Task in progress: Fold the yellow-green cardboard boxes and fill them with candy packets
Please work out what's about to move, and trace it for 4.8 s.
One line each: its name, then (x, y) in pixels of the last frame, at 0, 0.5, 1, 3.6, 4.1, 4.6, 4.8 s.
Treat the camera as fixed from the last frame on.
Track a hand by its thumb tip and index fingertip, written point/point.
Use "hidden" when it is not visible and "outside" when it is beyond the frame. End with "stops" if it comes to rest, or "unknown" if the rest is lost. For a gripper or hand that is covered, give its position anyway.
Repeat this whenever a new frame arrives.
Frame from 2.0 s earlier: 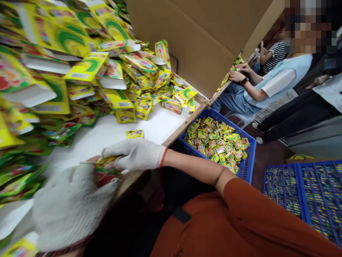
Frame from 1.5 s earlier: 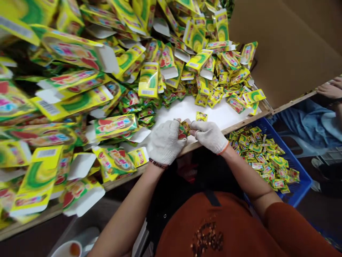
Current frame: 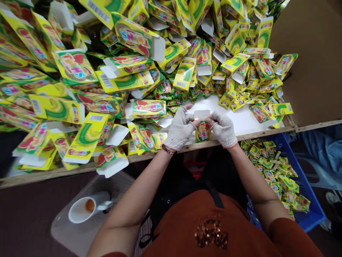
left hand: (201, 120)/(195, 110) (201, 121)/(200, 121) (202, 128)/(203, 130) unknown
right hand: (205, 119)/(206, 120) (204, 119)/(205, 121) (207, 128)/(204, 128) (198, 103)/(198, 100) (198, 103)/(197, 101) (211, 100)/(207, 102) (227, 112)/(225, 114)

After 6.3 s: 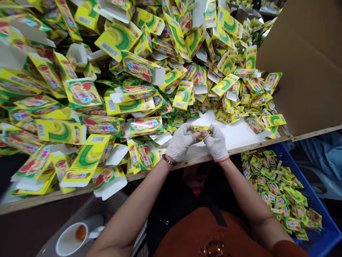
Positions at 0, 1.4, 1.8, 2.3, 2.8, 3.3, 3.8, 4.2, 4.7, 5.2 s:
yellow-green candy box: (145, 126) (192, 131) (204, 148) (202, 137) (204, 140) (204, 138) (204, 136) (205, 140) (202, 144) (200, 147)
bunch of candy packets: (201, 132) (213, 136) (214, 153) (226, 134) (214, 137) (214, 135) hidden hidden hidden hidden
left hand: (203, 133)/(194, 131) (195, 130)/(186, 124) (206, 153)/(210, 138) (203, 141)/(200, 132) (205, 142)/(201, 133) (203, 141)/(200, 130) (204, 141)/(200, 127) (200, 141)/(199, 133) (200, 137)/(198, 137) (198, 137)/(196, 140)
right hand: (203, 129)/(207, 134) (211, 139)/(204, 131) (222, 153)/(213, 155) (228, 130)/(227, 130) (216, 136)/(218, 140) (214, 135)/(218, 136) (205, 140)/(204, 141) (213, 137)/(210, 135) (207, 135)/(207, 136) (203, 137)/(203, 138)

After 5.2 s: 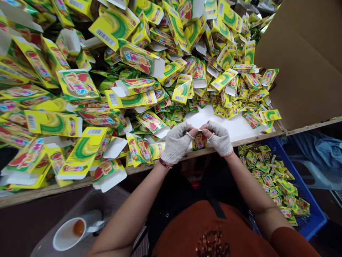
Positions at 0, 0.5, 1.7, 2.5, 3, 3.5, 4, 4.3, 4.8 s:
yellow-green candy box: (153, 123) (153, 123) (153, 123) (153, 123) (153, 123) (162, 127) (202, 136) (205, 136) (204, 133)
bunch of candy packets: hidden hidden hidden (207, 122) (206, 129) (204, 134) (216, 132) (214, 134) (213, 131)
left hand: (197, 130)/(195, 133) (195, 140)/(198, 140) (195, 124)/(196, 124) (202, 123)/(200, 123) (204, 132)/(205, 129) (155, 127)/(162, 121) (201, 139)/(198, 130) (200, 141)/(202, 132) (200, 138)/(200, 129)
right hand: (202, 130)/(202, 132) (203, 139)/(200, 139) (218, 115)/(218, 113) (211, 119)/(209, 121) (208, 126)/(206, 123) (208, 127)/(206, 128) (223, 125)/(219, 127) (217, 128)/(214, 129) (214, 132)/(210, 126)

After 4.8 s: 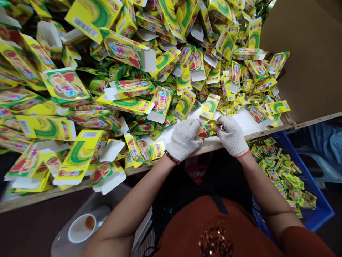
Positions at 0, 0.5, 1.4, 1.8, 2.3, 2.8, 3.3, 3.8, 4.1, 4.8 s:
yellow-green candy box: (203, 131) (201, 132) (203, 131) (203, 132) (195, 130) hidden hidden hidden hidden hidden
yellow-green candy box: (210, 106) (210, 106) (210, 106) (210, 106) (210, 106) (214, 105) (213, 126) (201, 129) (203, 132) (205, 134)
bunch of candy packets: (213, 128) (208, 128) (210, 128) (212, 129) (219, 130) (219, 133) (234, 121) (226, 122) (224, 121) (218, 129)
left hand: (200, 135)/(199, 126) (198, 136)/(197, 127) (198, 137)/(199, 125) (198, 138)/(199, 125) (195, 137)/(190, 125) (215, 117)/(209, 108) (212, 128)/(213, 125) (201, 137)/(200, 119) (204, 139)/(203, 123) (203, 140)/(205, 124)
right hand: (215, 129)/(210, 122) (209, 129)/(208, 131) (211, 131)/(207, 131) (211, 128)/(207, 126) (225, 127)/(222, 127) (220, 133)/(222, 131) (230, 124)/(226, 119) (228, 117)/(223, 116) (227, 117)/(226, 115) (221, 123)/(220, 123)

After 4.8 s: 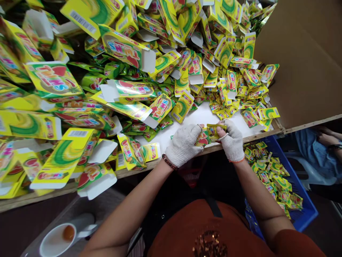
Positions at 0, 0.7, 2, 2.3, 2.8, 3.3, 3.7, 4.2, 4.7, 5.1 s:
yellow-green candy box: (202, 136) (203, 138) (201, 135) (202, 136) (203, 134) (205, 135) (204, 137) (206, 138) (205, 139) (319, 180)
left hand: (199, 142)/(201, 127) (199, 143)/(202, 127) (198, 140)/(199, 122) (199, 140)/(200, 124) (202, 137)/(202, 120) (201, 135)/(196, 122) (201, 130)/(197, 122) (205, 130)/(201, 128) (202, 137)/(204, 134) (191, 138)/(190, 132)
right hand: (218, 126)/(217, 126) (216, 129)/(216, 130) (212, 130)/(211, 133) (210, 133)/(209, 133) (200, 142)/(199, 146) (210, 132)/(212, 125) (207, 126)/(209, 121) (208, 128)/(207, 127) (208, 136)/(206, 132) (263, 122)/(244, 124)

